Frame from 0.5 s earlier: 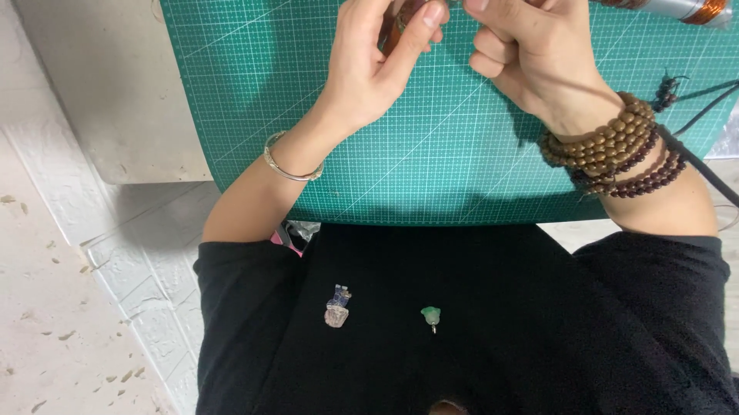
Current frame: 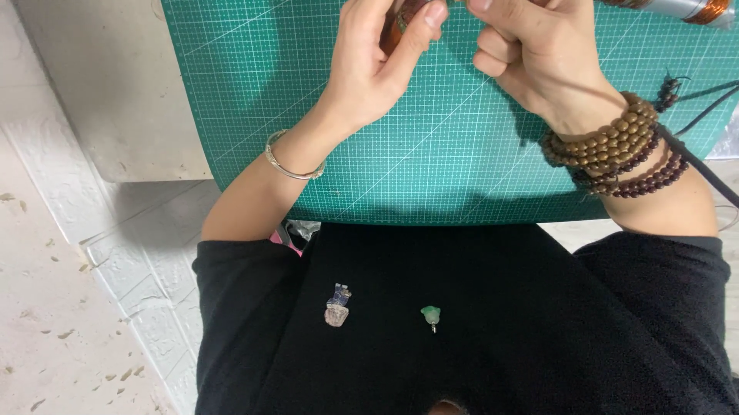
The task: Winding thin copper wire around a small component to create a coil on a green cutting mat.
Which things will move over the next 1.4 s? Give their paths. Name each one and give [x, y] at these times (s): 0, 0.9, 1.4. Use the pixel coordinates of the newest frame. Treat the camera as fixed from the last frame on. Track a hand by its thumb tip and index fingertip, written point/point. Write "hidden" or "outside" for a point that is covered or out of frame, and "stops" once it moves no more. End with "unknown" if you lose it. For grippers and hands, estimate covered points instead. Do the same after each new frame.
small component wound with copper wire: [404, 20] [409, 18] [395, 2]
thin copper wire strand: hidden [462, 0] outside
left hand: [436, 9]/[436, 14] [442, 5]/[437, 2] outside
right hand: outside/[509, 21] outside/[500, 26] outside

